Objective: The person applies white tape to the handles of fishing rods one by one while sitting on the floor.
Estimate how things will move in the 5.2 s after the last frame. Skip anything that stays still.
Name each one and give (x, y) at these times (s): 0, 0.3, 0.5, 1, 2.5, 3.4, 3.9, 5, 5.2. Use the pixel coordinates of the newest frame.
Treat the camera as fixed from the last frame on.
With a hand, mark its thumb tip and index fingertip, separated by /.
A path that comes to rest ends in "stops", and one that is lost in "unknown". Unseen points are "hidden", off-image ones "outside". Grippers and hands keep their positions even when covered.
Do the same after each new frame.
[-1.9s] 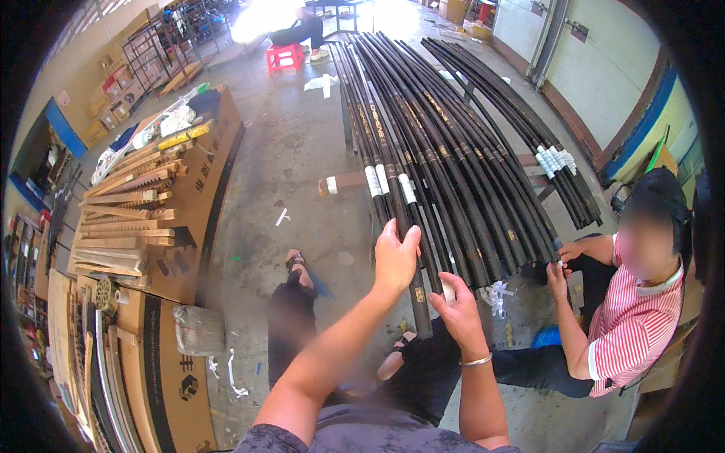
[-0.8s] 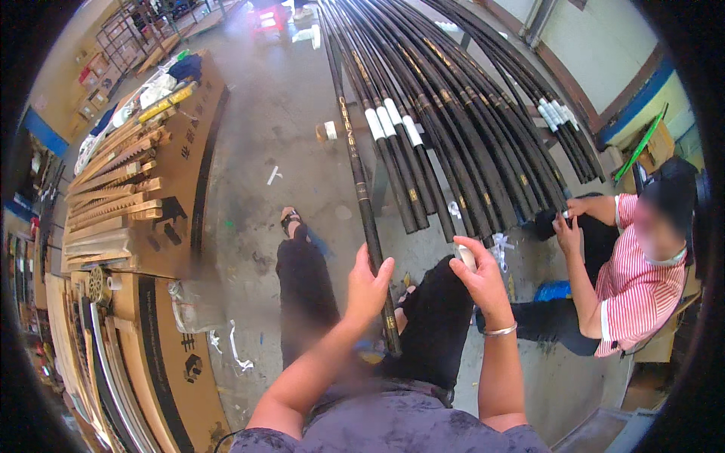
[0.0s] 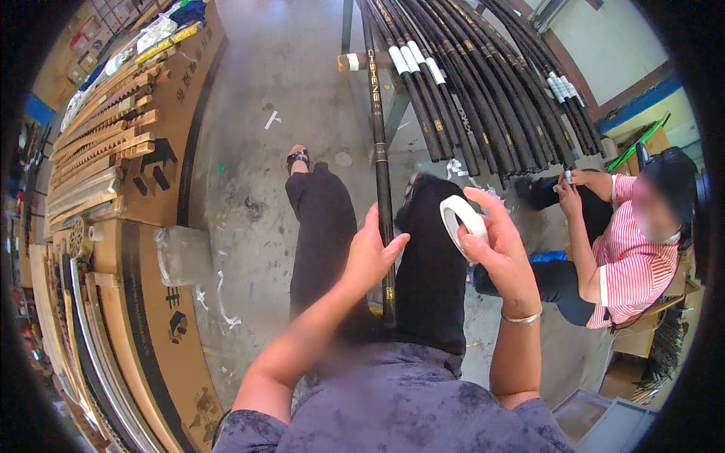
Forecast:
roll of white tape: (463, 226) (430, 236) (419, 230) (414, 228) (404, 201) stops
left hand: (403, 236)/(381, 205) (401, 263)/(373, 223) (396, 264)/(365, 219) (408, 244)/(408, 230) (390, 229)/(384, 194) stops
right hand: (466, 238)/(469, 194) (441, 249)/(433, 204) (432, 247)/(426, 206) (422, 252)/(414, 207) (389, 193)/(394, 203) (389, 196)/(395, 206) stops

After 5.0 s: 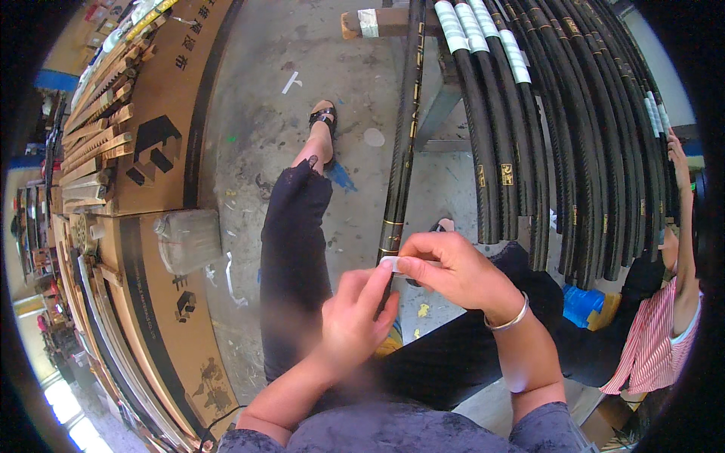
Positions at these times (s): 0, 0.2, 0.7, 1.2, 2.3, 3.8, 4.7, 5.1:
left hand: (391, 295)/(386, 260) (392, 294)/(388, 258) (392, 295)/(388, 256) (388, 294)/(384, 256) (386, 295)/(381, 256) (391, 294)/(372, 255) (384, 282)/(365, 244) (386, 277)/(367, 245)
right hand: (401, 266)/(406, 269) (402, 263)/(407, 271) (401, 261)/(407, 270) (400, 260)/(406, 271) (399, 260)/(405, 272) (422, 272)/(410, 256) (410, 271)/(404, 246) (411, 285)/(406, 253)

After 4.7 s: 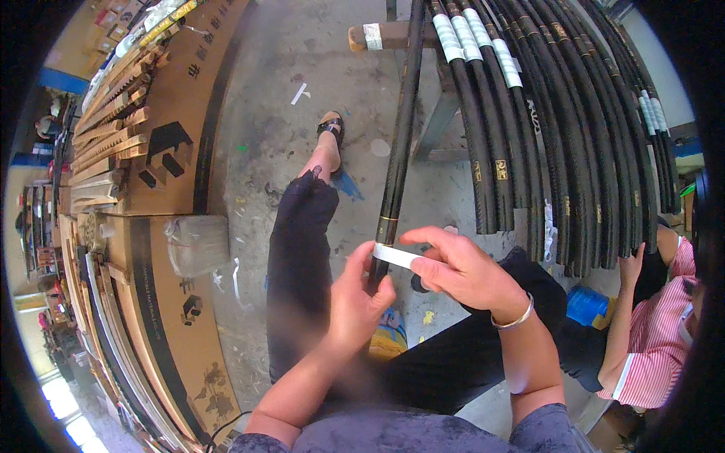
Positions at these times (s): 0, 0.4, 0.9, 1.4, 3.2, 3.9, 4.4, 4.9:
roll of white tape: (425, 265) (425, 272) (427, 273) (429, 274) (428, 282) (428, 279) stops
left hand: (388, 280)/(371, 244) (390, 276)/(373, 244) (394, 276)/(376, 246) (394, 278)/(366, 254) (386, 281)/(372, 246) (392, 279)/(376, 245) (395, 283)/(371, 276) (391, 284)/(377, 276)
right hand: (413, 267)/(407, 244) (414, 278)/(409, 249) (414, 282)/(411, 247) (418, 282)/(413, 248) (420, 288)/(408, 279) stops

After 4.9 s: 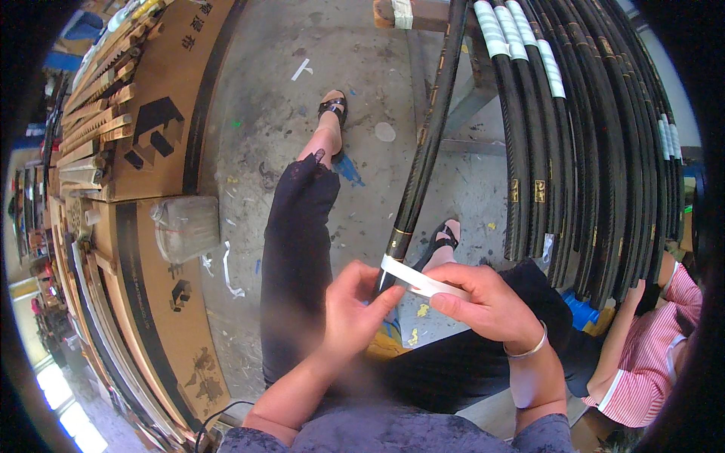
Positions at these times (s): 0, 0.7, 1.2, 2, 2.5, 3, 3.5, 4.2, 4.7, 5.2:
roll of white tape: (443, 290) (439, 288) (439, 287) (439, 290) (438, 287) (438, 285) (437, 284) (436, 282) (435, 281) (430, 279)
left hand: (399, 291)/(384, 282) (394, 289)/(387, 281) (391, 288)/(387, 283) (392, 289)/(388, 286) (387, 288)/(392, 282) (404, 294)/(391, 276) (399, 290)/(393, 282) (388, 288)/(376, 271) (382, 288)/(376, 272) (379, 285)/(375, 272)
right hand: (433, 303)/(422, 285) (430, 302)/(418, 284) (429, 300)/(418, 283) (427, 303)/(415, 286) (425, 300)/(412, 281) (425, 295)/(418, 273) (421, 292)/(417, 267) (420, 289)/(418, 265) (419, 288)/(417, 266) (414, 282)/(411, 264)

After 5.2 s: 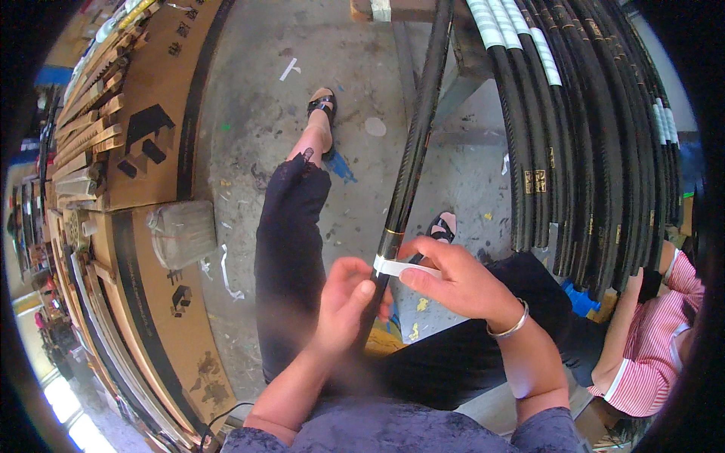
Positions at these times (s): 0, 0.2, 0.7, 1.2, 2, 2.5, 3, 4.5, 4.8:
black fishing rod with gold lettering: (401, 205) (403, 200) (406, 194) (410, 184) (414, 163) (416, 159) (417, 162) (408, 158) (408, 156)
roll of white tape: (421, 273) (419, 270) (414, 278) (397, 259) (401, 240) (396, 241) (391, 246) (388, 257) (387, 258)
left hand: (369, 281)/(367, 268) (370, 280)/(368, 268) (378, 283)/(382, 269) (387, 302)/(377, 268) (395, 290)/(393, 273) (402, 298)/(400, 273) (397, 294)/(394, 280) stops
right hand: (405, 277)/(402, 259) (401, 270)/(398, 256) (394, 262)/(386, 258) (388, 253)/(381, 248) (398, 234)/(388, 230) (398, 238)/(387, 230) (395, 246)/(387, 235) (392, 259)/(383, 243) (391, 262)/(383, 246)

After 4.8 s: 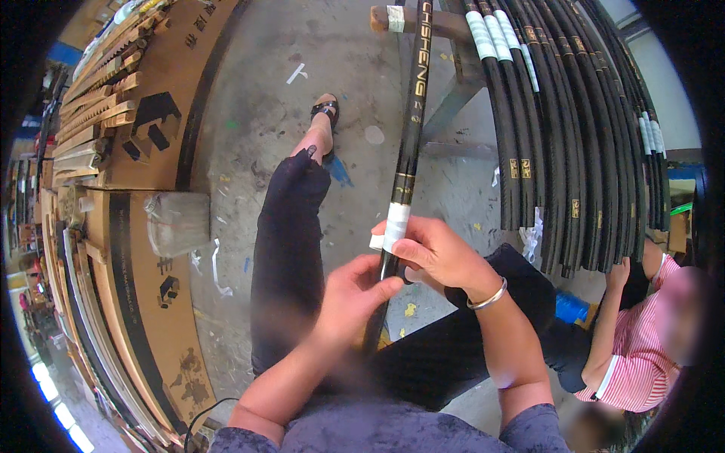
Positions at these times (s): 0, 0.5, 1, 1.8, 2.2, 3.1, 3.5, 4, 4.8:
roll of white tape: (385, 243) (391, 249) (402, 257) (404, 260) (403, 263) (409, 265) (404, 264) (410, 264) (412, 263)
left hand: (392, 277)/(390, 261) (395, 279)/(390, 263) (396, 282)/(383, 248) (395, 282)/(384, 240) (398, 287)/(386, 241) (383, 280)/(371, 249) (371, 273)/(379, 249) (413, 281)/(392, 243) (391, 264)/(381, 244)
right hand: (390, 246)/(381, 234) (390, 250)/(381, 236) (388, 252)/(382, 239) (389, 257)/(387, 246) (386, 263)/(387, 248) (399, 271)/(398, 254) (383, 268)/(384, 255) (394, 258)/(390, 242) (405, 265)/(401, 236)

